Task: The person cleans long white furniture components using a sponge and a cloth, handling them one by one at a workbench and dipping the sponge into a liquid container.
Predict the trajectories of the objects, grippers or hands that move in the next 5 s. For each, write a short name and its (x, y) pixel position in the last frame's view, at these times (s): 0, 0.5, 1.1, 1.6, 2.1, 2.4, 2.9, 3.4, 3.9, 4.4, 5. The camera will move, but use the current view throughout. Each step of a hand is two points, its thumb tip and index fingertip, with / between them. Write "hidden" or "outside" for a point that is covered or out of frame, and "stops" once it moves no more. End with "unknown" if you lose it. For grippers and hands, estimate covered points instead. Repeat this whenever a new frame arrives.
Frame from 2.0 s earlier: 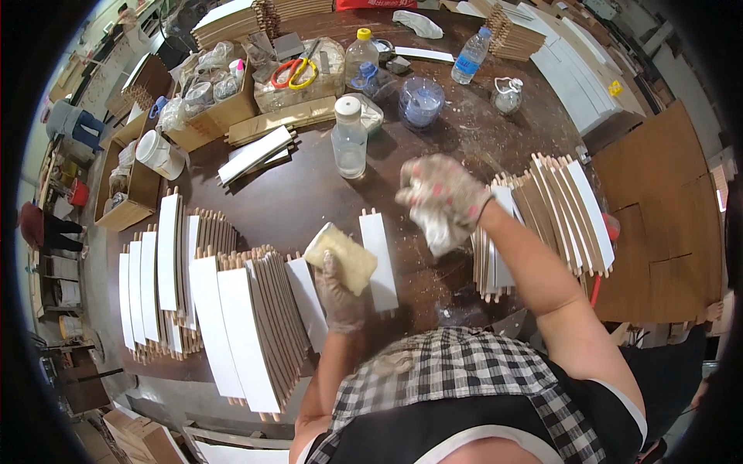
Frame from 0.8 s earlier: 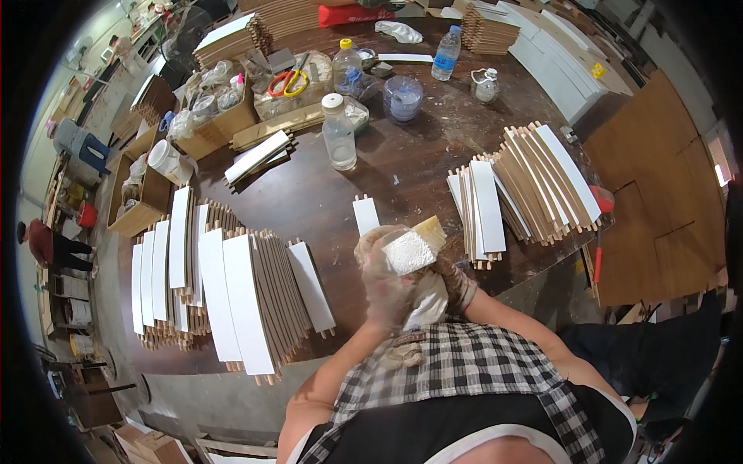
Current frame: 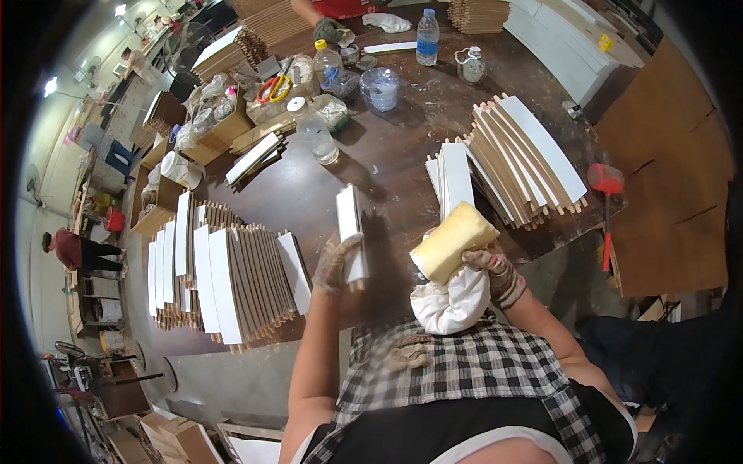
yellow sponge: (454, 241) (447, 273) (396, 281) (389, 316) (393, 283) (400, 317) (379, 329) (379, 243) (378, 254) (399, 189) (427, 137)
white cloth: (450, 300) (452, 310) (403, 322) (395, 354) (397, 330) (401, 357) (394, 361) (383, 291) (388, 305) (396, 247) (378, 207)
white slat with dowel ends: (352, 237) (374, 271) (346, 275) (337, 275) (344, 273) (339, 265) (331, 259) (335, 267) (336, 274) (341, 279) (344, 271)
left hand: (355, 237)/(354, 229) (374, 275)/(345, 238) (341, 279)/(324, 239) (336, 275)/(324, 236) (340, 271)/(331, 237) (331, 267)/(326, 233) (323, 259)/(313, 226) (326, 265)/(317, 231) (329, 274)/(318, 236) (332, 281)/(323, 239) (339, 276)/(331, 237)
right hand: (454, 261)/(447, 240) (446, 302)/(440, 240) (399, 317)/(391, 251) (394, 330)/(387, 279) (386, 327)/(389, 266) (402, 343)/(392, 293) (402, 359)/(374, 302) (373, 287)/(371, 237) (370, 283)/(377, 222) (385, 232)/(398, 185) (422, 197)/(423, 147)

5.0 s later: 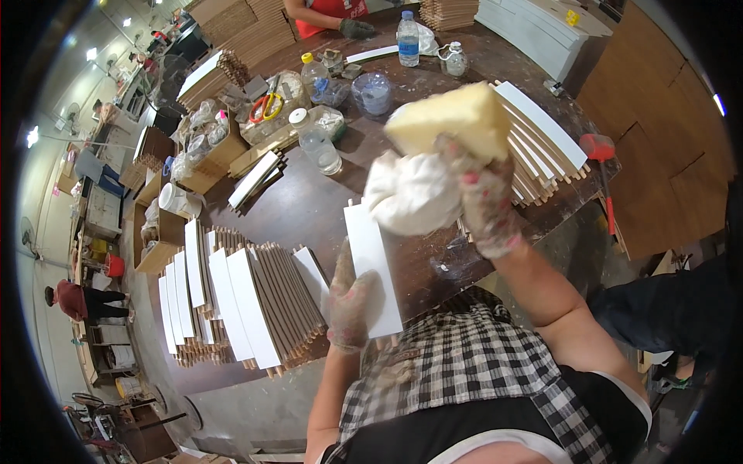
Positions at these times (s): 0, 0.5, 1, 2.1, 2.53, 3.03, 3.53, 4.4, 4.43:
yellow sponge: (449, 122) (406, 136) (387, 297) (362, 222) (495, 187) (430, 188) (423, 165) (442, 202) (440, 203)
white cloth: (412, 194) (390, 175) (362, 307) (347, 246) (456, 240) (417, 234) (413, 222) (459, 259) (458, 258)
white slat with dowel ends: (374, 270) (376, 279) (353, 235) (382, 289) (340, 248) (383, 255) (363, 246) (362, 232) (357, 230)
left hand: (371, 275)/(355, 239) (375, 285)/(356, 245) (349, 255)/(349, 239) (366, 261)/(357, 241) (338, 254)/(319, 237) (370, 260)/(368, 232) (363, 257)/(350, 236) (361, 247)/(305, 222) (359, 244)/(301, 221)
right hand: (455, 176)/(444, 133) (385, 175)/(401, 120) (383, 327)/(383, 269) (356, 241)/(361, 184) (477, 221)/(476, 194) (408, 216)/(425, 163) (408, 207)/(413, 171) (447, 216)/(431, 210) (450, 212)/(432, 211)

